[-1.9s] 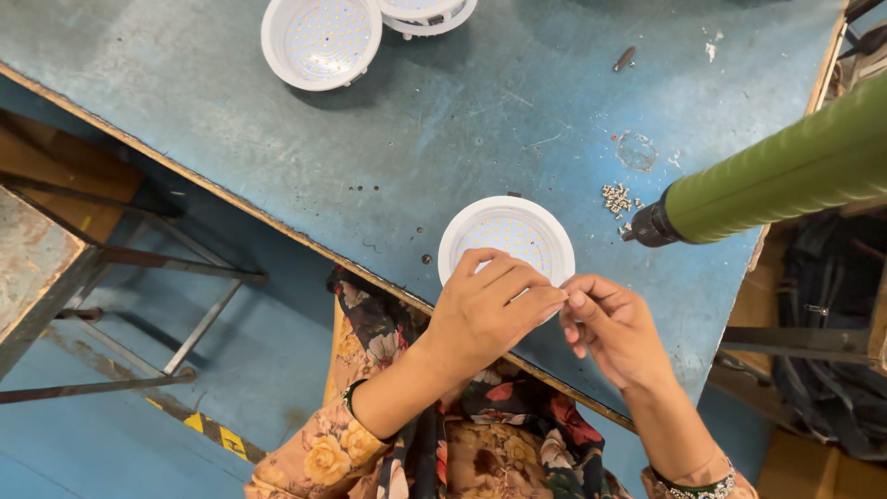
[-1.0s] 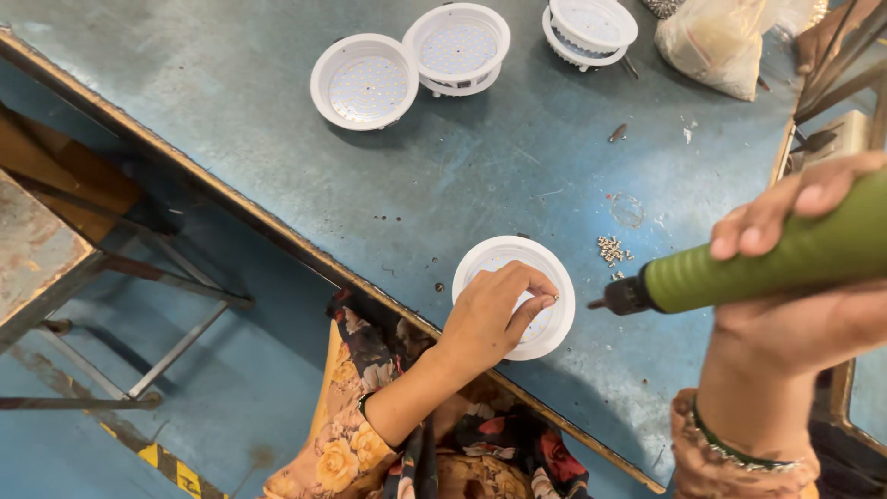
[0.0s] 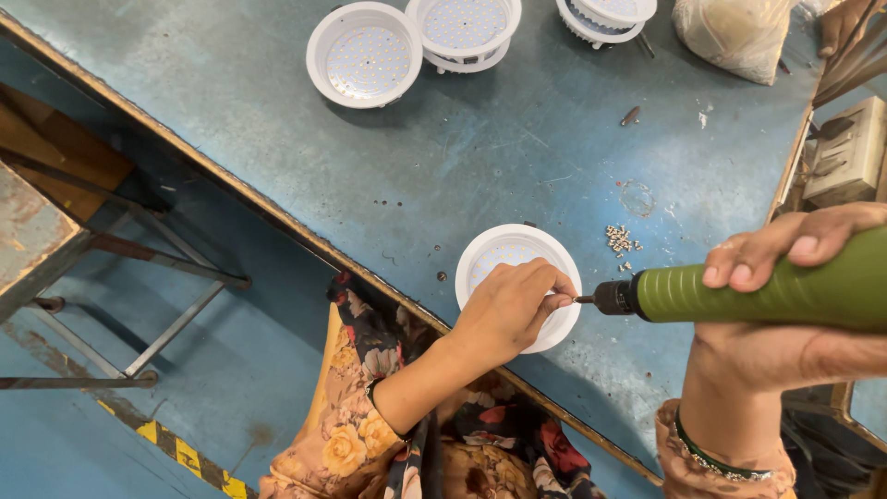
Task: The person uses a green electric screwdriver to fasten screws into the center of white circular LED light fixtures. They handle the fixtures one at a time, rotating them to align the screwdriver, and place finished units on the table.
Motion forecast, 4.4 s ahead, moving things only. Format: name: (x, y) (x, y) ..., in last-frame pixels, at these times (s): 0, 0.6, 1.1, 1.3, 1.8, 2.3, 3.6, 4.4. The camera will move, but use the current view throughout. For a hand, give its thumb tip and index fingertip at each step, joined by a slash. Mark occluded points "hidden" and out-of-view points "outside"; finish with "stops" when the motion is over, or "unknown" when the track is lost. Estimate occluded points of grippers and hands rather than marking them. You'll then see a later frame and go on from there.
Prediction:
green electric screwdriver: (762, 288) (739, 262) (746, 264) (754, 264) (763, 269) (753, 264) (710, 224) (691, 228)
small metal screw: (577, 299) hidden hidden hidden (561, 282) (565, 280) (554, 257) (551, 257)
left hand: (569, 299)/(566, 291) (527, 306)/(528, 275) (525, 286)/(527, 282) (530, 291)/(536, 281) (556, 282)/(552, 273) (558, 279)/(563, 242) (542, 278)/(549, 250) (532, 303)/(532, 286)
right hand: outside/(798, 274) (853, 318)/(795, 208) (843, 321)/(772, 222) (845, 320)/(785, 217) (865, 330)/(793, 219) outside/(767, 232) (739, 256)/(702, 184) (739, 266)/(695, 187)

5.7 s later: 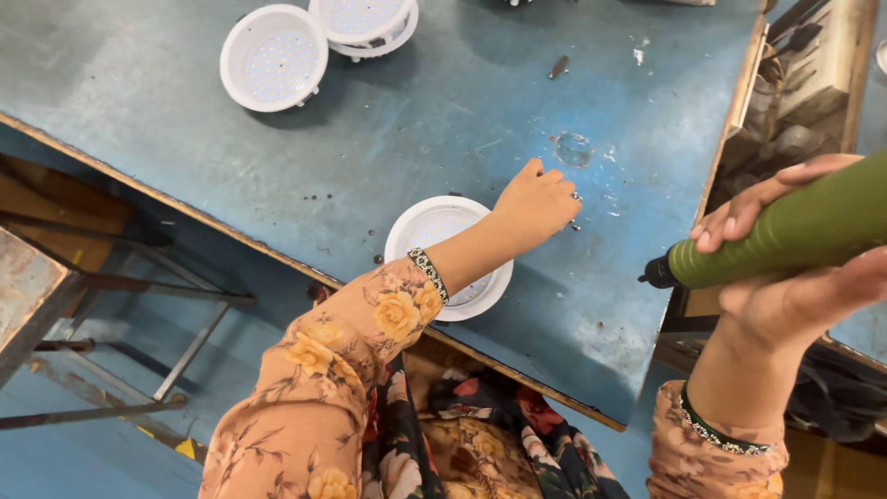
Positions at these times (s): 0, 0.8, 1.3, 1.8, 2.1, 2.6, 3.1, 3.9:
green electric screwdriver: (783, 233) (713, 252) (700, 252) (674, 235) (658, 233) (615, 260) (623, 288) (616, 301)
white round LED light fixture: (449, 258) (449, 258) (449, 258) (449, 258) (449, 258) (449, 258) (449, 258) (468, 265)
small metal screw: hidden (538, 309) (527, 304) (514, 288) (504, 283) (478, 283) (484, 297) (495, 299)
left hand: (557, 213)/(560, 214) (532, 309)/(521, 275) (516, 303)/(512, 271) (506, 286)/(500, 254) (494, 282)/(492, 247) (474, 282)/(474, 238) (485, 287)/(495, 254) (457, 319)/(463, 312)
right hand: outside/(778, 215) (841, 318)/(693, 240) (847, 316)/(677, 243) (801, 301)/(658, 223) (776, 283)/(646, 216) (738, 328)/(613, 237) (710, 354)/(605, 257) (726, 394)/(625, 276)

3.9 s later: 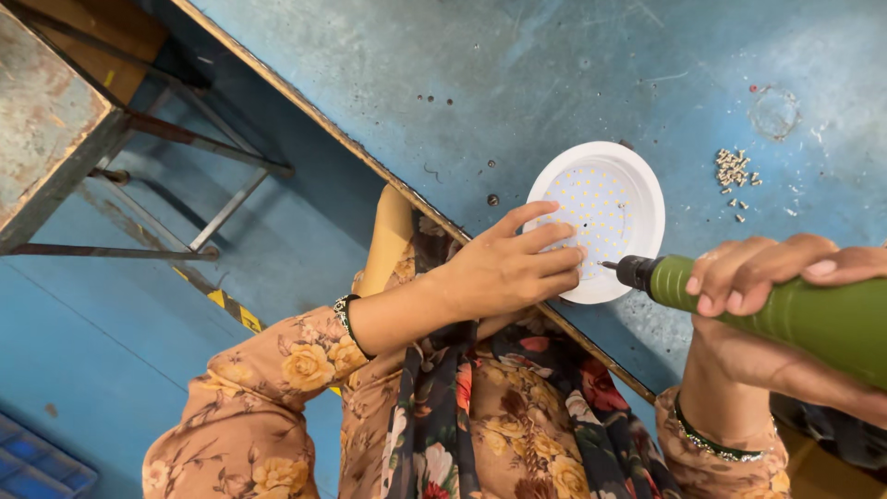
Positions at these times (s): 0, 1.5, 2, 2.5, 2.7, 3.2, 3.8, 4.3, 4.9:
green electric screwdriver: (769, 305) outside outside outside outside (886, 311) (861, 300) (804, 115) (765, 93)
white round LED light fixture: (593, 222) (568, 215) stops
small metal screw: (600, 263) hidden hidden hidden hidden hidden hidden (580, 261) (580, 261)
small metal screw: hidden hidden hidden (683, 199) (638, 256) (632, 270) (618, 253) (553, 183) (539, 181)
left hand: (555, 278)/(566, 273) (650, 245)/(653, 214) (693, 152)/(697, 155) (677, 191)/(666, 183) (624, 255)/(636, 249) (621, 273)/(637, 227) (604, 253)/(636, 196) (546, 185)/(569, 124) (532, 181)/(561, 128)
right hand: outside/(795, 279) outside outside outside outside outside outside (886, 193)/(725, 98) (817, 160)/(684, 84)

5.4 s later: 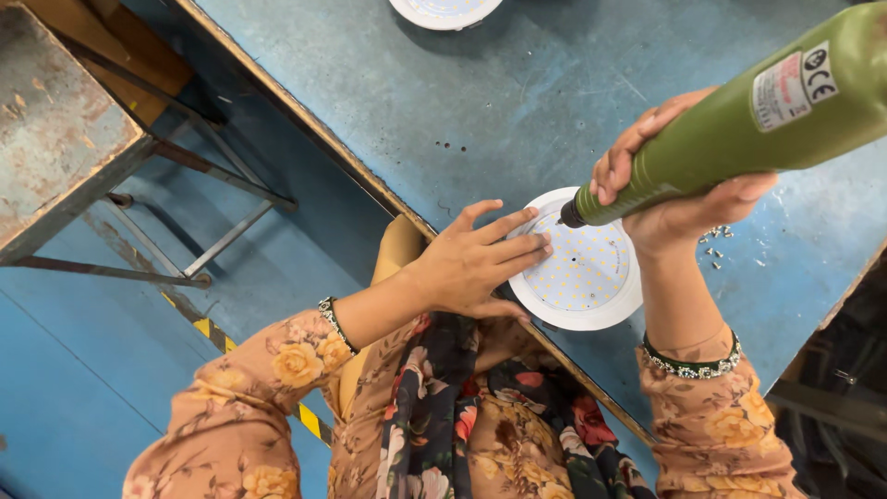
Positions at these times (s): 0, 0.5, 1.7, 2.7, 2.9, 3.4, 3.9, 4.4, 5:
green electric screwdriver: (735, 132) (708, 134) (878, 190) outside outside outside (870, 301) (765, 239) (712, 228)
small metal screw: hidden hidden hidden (658, 280) (644, 275) (633, 269) (608, 261) (540, 260) (536, 265)
left hand: (526, 315)/(544, 248) (522, 299)/(541, 256) (540, 316)/(548, 253) (687, 296)/(690, 286) (671, 293)/(674, 285) (640, 288)/(640, 280) (610, 280)/(612, 268) (534, 272)/(532, 267) (527, 287)/(525, 266)
right hand: (772, 181)/(658, 134) (745, 186)/(640, 138) outside outside outside outside outside/(886, 270) (805, 307)/(667, 220) (742, 286)/(629, 214)

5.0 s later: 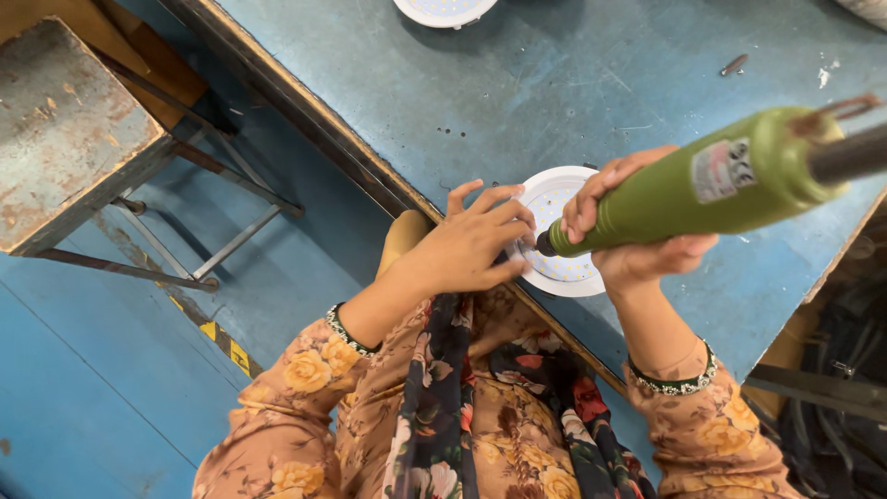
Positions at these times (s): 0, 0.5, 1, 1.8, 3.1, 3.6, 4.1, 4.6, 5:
green electric screwdriver: (693, 191) (651, 167) (607, 169) (748, 165) (789, 237) (760, 281) (790, 275) (787, 363) (773, 364)
white round LED light fixture: (568, 231) (569, 233) (571, 237) (570, 252) (580, 248) (582, 246) (589, 253) stops
small metal screw: (532, 248) hidden hidden hidden (546, 270) stops
left hand: (524, 268)/(522, 248) (511, 260)/(520, 242) (514, 251)/(519, 243) (516, 234)/(508, 174) (546, 212)/(556, 184) (549, 214)/(558, 179) (554, 217)/(569, 189) stops
right hand: (720, 237)/(618, 186) (681, 214)/(590, 176) (643, 219)/(555, 188) (810, 219)/(677, 159) (862, 295)/(790, 210) (838, 365)/(776, 261) outside/(807, 253) outside/(780, 337) outside/(787, 337)

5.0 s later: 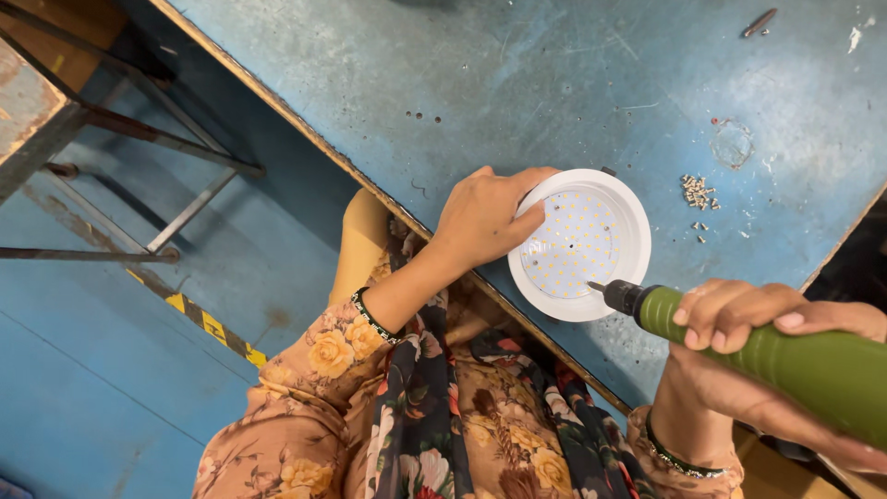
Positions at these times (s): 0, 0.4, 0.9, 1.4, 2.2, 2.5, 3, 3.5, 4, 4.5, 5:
green electric screwdriver: (762, 353) (754, 348) (733, 325) (770, 274) (742, 197) (732, 200) (731, 198) (720, 205) (845, 211) outside outside
white round LED light fixture: (579, 245) (577, 234) (573, 204) (575, 249) (564, 247) (556, 244) (553, 248) (548, 243) (585, 285) (718, 4) outside
left hand: (543, 208)/(560, 177) (543, 205)/(562, 174) (549, 200)/(568, 161) (553, 199)/(564, 165) (549, 188)/(559, 163) (546, 187)/(558, 163) (544, 186)/(556, 163) (550, 179)/(555, 164) (541, 208)/(537, 181) (587, 88)/(587, 44) outside
right hand: (883, 492)/(778, 326) (874, 439)/(761, 324) (762, 358)/(739, 313) outside/(813, 255) (865, 281)/(742, 164) (836, 275)/(741, 167) (831, 269)/(736, 166) (789, 276)/(718, 161) outside/(799, 184) outside/(882, 307) outside

